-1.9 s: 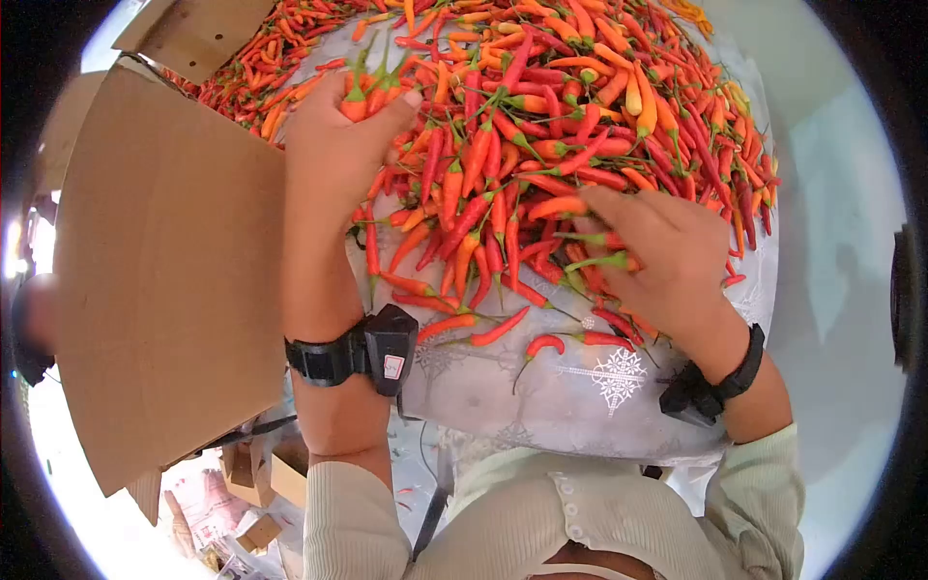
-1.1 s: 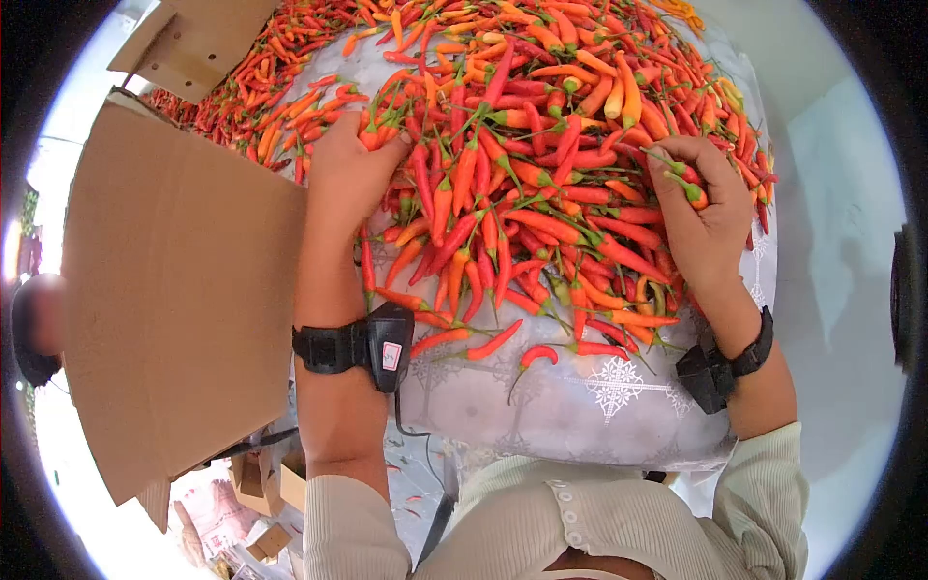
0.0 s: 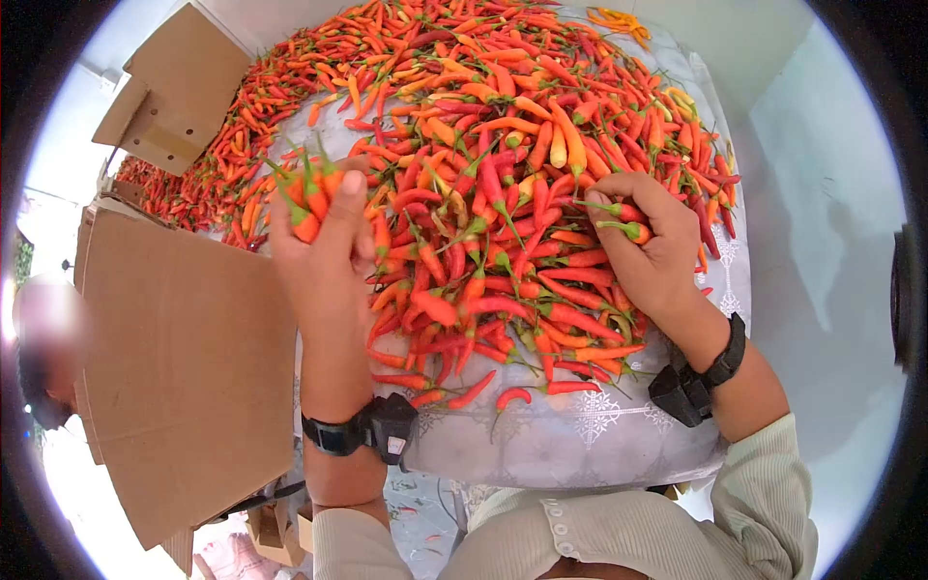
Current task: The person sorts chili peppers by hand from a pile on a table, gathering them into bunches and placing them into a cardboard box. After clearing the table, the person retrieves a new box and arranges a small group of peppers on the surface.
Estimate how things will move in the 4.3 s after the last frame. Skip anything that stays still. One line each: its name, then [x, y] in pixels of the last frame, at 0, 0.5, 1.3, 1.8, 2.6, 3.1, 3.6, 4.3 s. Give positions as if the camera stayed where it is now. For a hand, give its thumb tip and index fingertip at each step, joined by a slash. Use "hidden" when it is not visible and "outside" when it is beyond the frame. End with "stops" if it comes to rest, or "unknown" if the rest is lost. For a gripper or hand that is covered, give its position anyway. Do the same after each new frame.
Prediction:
bunch of orange chili peppers: [310, 200] [367, 215] [404, 207] [404, 212] [300, 200] [328, 193] [345, 192] [308, 213]
pair of red and orange chili peppers: [632, 223] [632, 224] [661, 209] [585, 190] [761, 52] [469, 174] [632, 148] [664, 184]
withered yellow-brown chili pepper: [458, 207] [458, 207] hidden hidden [693, 15] hidden hidden hidden
red-orange chili pepper: hidden hidden hidden hidden hidden hidden [528, 146] [589, 145]
heap of red and orange chili peppers: [500, 225] [496, 230] [519, 216] [523, 205] stops
left hand: [356, 176]/[342, 169] [397, 213]/[389, 203] [444, 205]/[426, 186] [449, 213]/[423, 176] [328, 177]/[317, 179] [362, 181]/[344, 175] [380, 185]/[367, 176] [369, 207]/[330, 185]
right hand: [596, 207]/[600, 192] [594, 218]/[597, 195] [596, 186]/[595, 159] [533, 195]/[528, 162] [731, 21]/[730, 26] [450, 196]/[449, 167] [571, 145]/[578, 119] [622, 160]/[620, 146]

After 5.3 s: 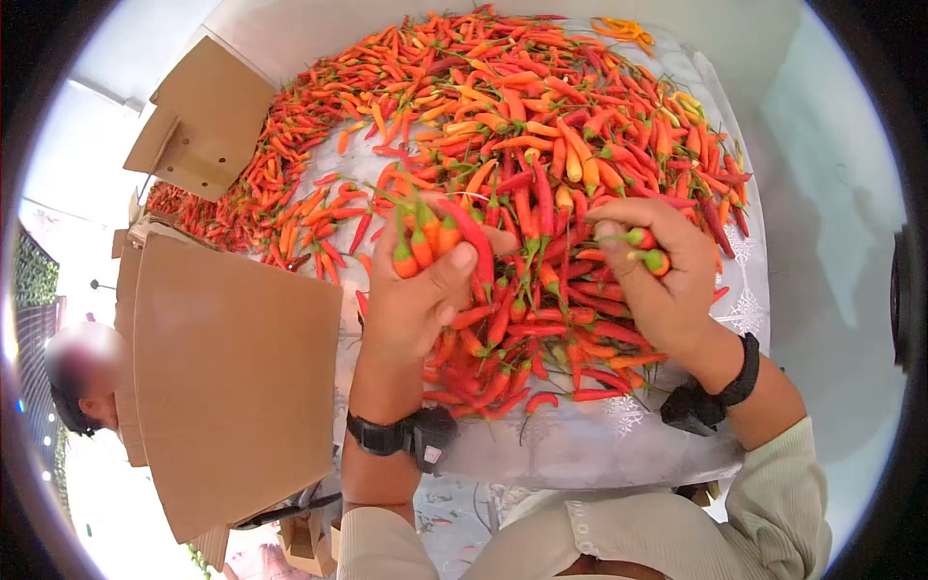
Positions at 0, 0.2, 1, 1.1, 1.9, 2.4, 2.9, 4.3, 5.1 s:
bunch of orange chili peppers: [423, 244] [486, 273] [351, 241] [354, 240] [339, 233] [359, 295] [419, 295] [416, 359] [393, 240]
pair of red and orange chili peppers: [650, 251] [620, 275] [655, 233] [655, 232] [582, 349] [550, 425] hidden [726, 342] hidden
long red chili pepper: [473, 235] [540, 263] [577, 207] [575, 199] [596, 167] [596, 167] [596, 167] hidden hidden
heap of red and orange chili peppers: [544, 217] [544, 217] [544, 217] [544, 217] [544, 217] [535, 236] [558, 217] [563, 203] [566, 202]
left hand: [464, 239]/[446, 205] [531, 278]/[502, 238] [388, 217]/[378, 198] [397, 220]/[383, 202] [372, 214]/[364, 211] [369, 288]/[344, 287] [446, 285]/[442, 285] [437, 369]/[409, 346] [433, 227]/[408, 217]
right hand: [605, 246]/[597, 215] [567, 292]/[563, 253] [605, 228]/[607, 210] [603, 227]/[606, 207] [556, 362]/[523, 314] [561, 426]/[503, 407] [514, 419]/[487, 403] [705, 358]/[704, 328] [687, 176]/[697, 145]

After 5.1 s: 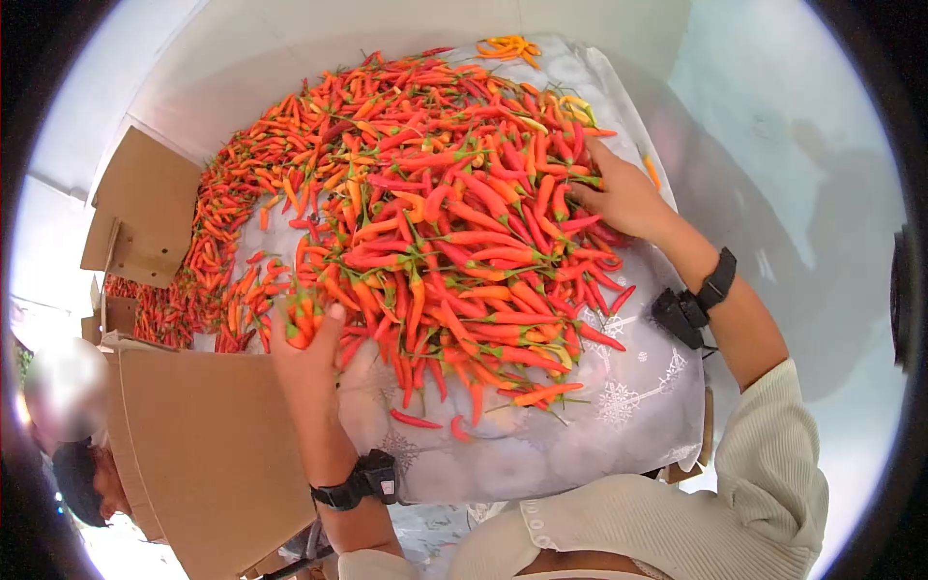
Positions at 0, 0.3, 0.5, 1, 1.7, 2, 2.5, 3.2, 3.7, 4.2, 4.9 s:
bunch of orange chili peppers: [306, 319] [324, 310] [337, 318] [326, 330] [364, 331] [403, 343] [377, 339] [372, 339] [406, 350] [381, 342] [371, 331]
pair of red and orange chili peppers: hidden hidden hidden [538, 221] [540, 241] [512, 311] [530, 265] [514, 269] [499, 312] [520, 269] [510, 282]
orange chili pepper: hidden hidden hidden hidden [465, 279] [449, 347] [403, 331] [402, 317] hidden hidden hidden
yellow-orange chili pepper: hidden hidden hidden hidden hidden hidden [466, 270] [462, 317] [458, 352] [421, 337] [401, 325]
heap of red and orange chili peppers: [464, 239] [452, 227] [441, 231] [426, 237] stops
left hand: [334, 303]/[315, 296] [354, 293]/[344, 285] [367, 307]/[354, 295] [345, 320]/[347, 307] [386, 322]/[386, 305] [432, 349]/[425, 321] [402, 345]/[401, 314] [394, 341]/[387, 308] [433, 353]/[422, 327] [395, 350]/[397, 316] [387, 342]/[379, 303]
right hand: [573, 188]/[582, 153] [508, 165]/[514, 127] [505, 165]/[502, 116] [511, 247]/[511, 216] [493, 262]/[488, 241] [472, 344]/[461, 321] [509, 273]/[502, 248] [482, 278]/[483, 255] [463, 347]/[460, 328] [474, 280]/[473, 268] [523, 207]/[458, 244]

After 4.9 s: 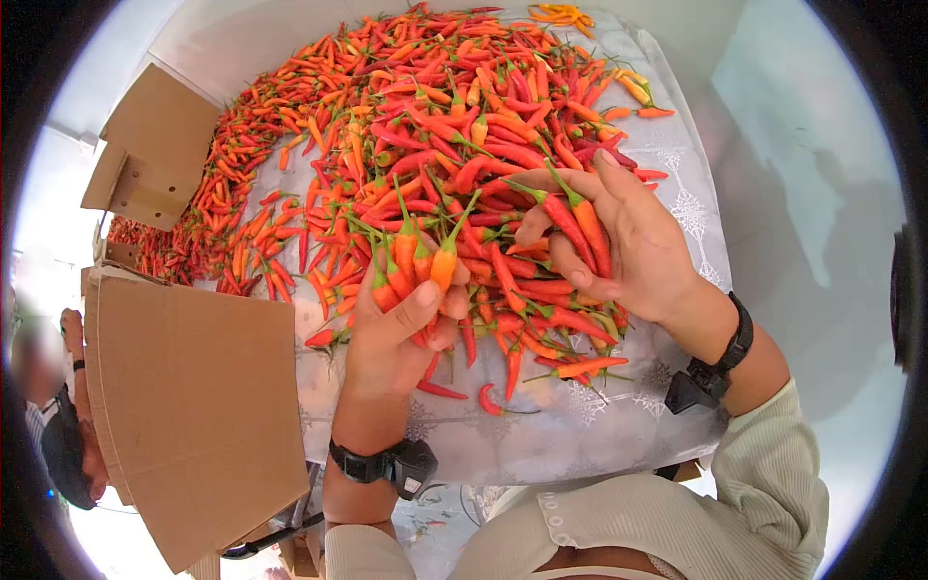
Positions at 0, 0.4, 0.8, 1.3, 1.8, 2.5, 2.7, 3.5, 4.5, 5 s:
bunch of orange chili peppers: [409, 270] [405, 269] [407, 286] [412, 297] [418, 307] [379, 270] [382, 265] [395, 274] [383, 264] [383, 274]
pair of red and orange chili peppers: [580, 229] [577, 227] [556, 215] [459, 263] [441, 296] hidden hidden hidden hidden hidden
yellow-orange chili pepper: [442, 270] [422, 272] [429, 287] [437, 296] hidden hidden hidden hidden hidden hidden
small orange chili pepper: hidden hidden hidden hidden hidden hidden [527, 204] [491, 243] [507, 211] [532, 167]
left hand: [429, 284]/[420, 239] [437, 290]/[417, 234] [456, 297]/[422, 245] [457, 300]/[436, 249] [477, 301]/[457, 249] [409, 280]/[405, 249] [404, 278]/[411, 248] [431, 290]/[429, 252] [416, 279]/[408, 247] [419, 285]/[413, 249]
right hand: [606, 146]/[520, 182] [604, 147]/[523, 177] [540, 192]/[512, 202] [448, 272]/[434, 216] [426, 356]/[430, 213] [541, 258]/[545, 239] [543, 223]/[545, 196] [515, 269]/[518, 257] [528, 237]/[529, 214] [567, 194]/[589, 174]

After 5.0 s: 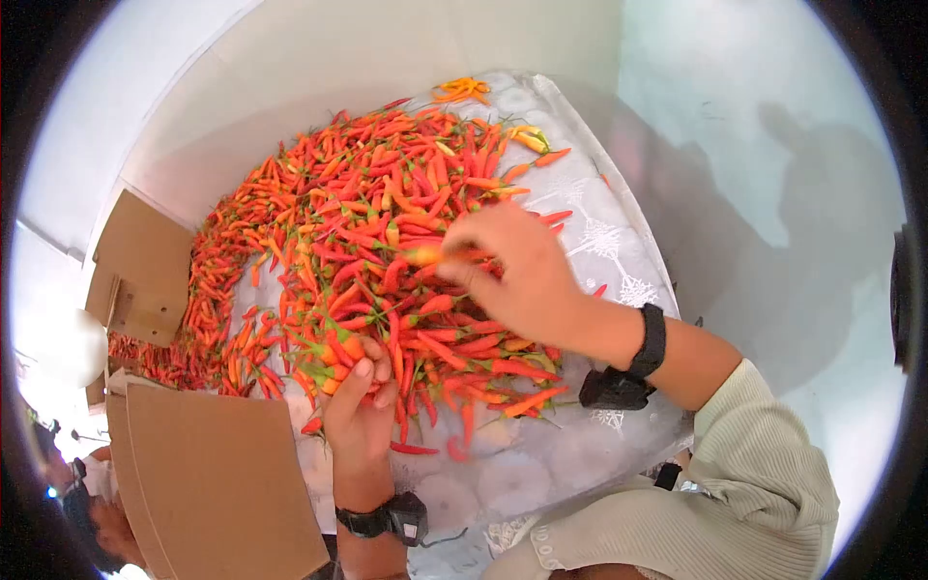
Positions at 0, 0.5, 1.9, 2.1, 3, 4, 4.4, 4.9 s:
bunch of orange chili peppers: [336, 361] [328, 358] [322, 355] [331, 349] [315, 354] [324, 358] stops
small orange chili pepper: [426, 255] [513, 174] stops
red chili pepper: hidden hidden [446, 307] [444, 278] [414, 271] hidden hidden hidden
long red-orange chili pepper: hidden hidden hidden hidden hidden [423, 342] [410, 314] [419, 278]
left hand: [364, 364]/[355, 339] [352, 361]/[345, 337] [329, 351]/[336, 331] [337, 351]/[347, 329] [322, 356]/[332, 330] [334, 357]/[342, 335] [338, 356]/[344, 336] [345, 357]/[348, 335]
right hand: [447, 271]/[460, 250] [526, 174]/[531, 149] [437, 296]/[444, 293] [448, 263]/[444, 257] [432, 272]/[439, 239] [456, 343]/[449, 323] [428, 331]/[426, 305] [441, 269]/[425, 274]

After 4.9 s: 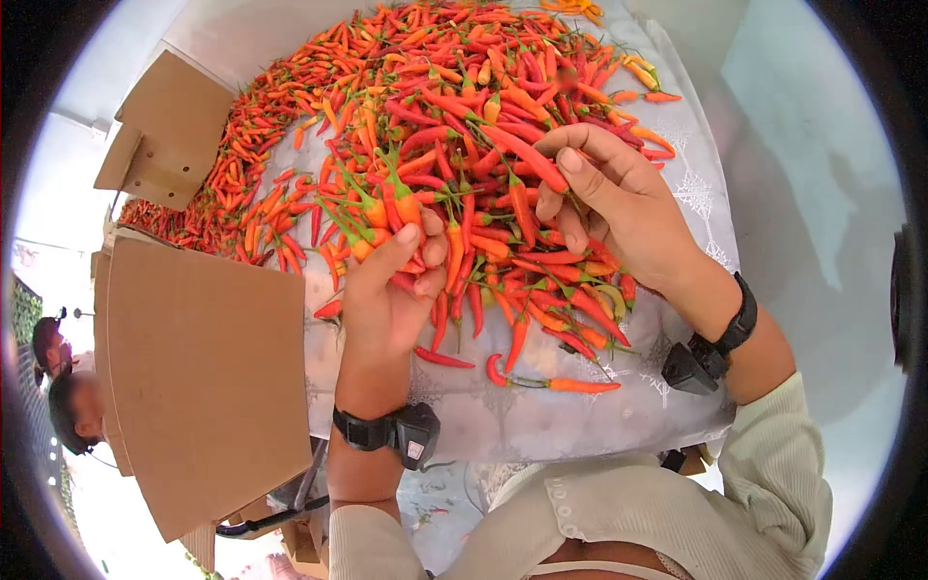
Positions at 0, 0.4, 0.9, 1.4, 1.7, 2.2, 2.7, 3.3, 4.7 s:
bunch of orange chili peppers: [383, 222] [386, 224] [402, 229] [447, 253] [412, 242] [412, 237] [412, 239] [411, 240] [433, 246]
long red-orange chili pepper: [528, 157] [516, 155] [504, 231] [512, 257] [571, 121] [644, 75] hidden hidden hidden
tapered orange-red chili pepper: [522, 210] [522, 210] [522, 210] [522, 210] [522, 210] [522, 210] [521, 199] [529, 191] [488, 256]
left hand: [406, 230]/[415, 204] [409, 232]/[413, 204] [436, 238]/[432, 212] [494, 265]/[464, 229] [451, 253]/[444, 223] [446, 248]/[443, 217] [448, 251]/[444, 219] [445, 251]/[441, 218] [468, 251]/[453, 218]
right hand: [567, 151]/[535, 155] [552, 170]/[536, 160] [530, 227]/[525, 186] [526, 236]/[527, 212] [616, 113]/[615, 104] [667, 89]/[675, 75] [535, 210]/[546, 191] [542, 181]/[526, 166] [518, 245]/[509, 221]

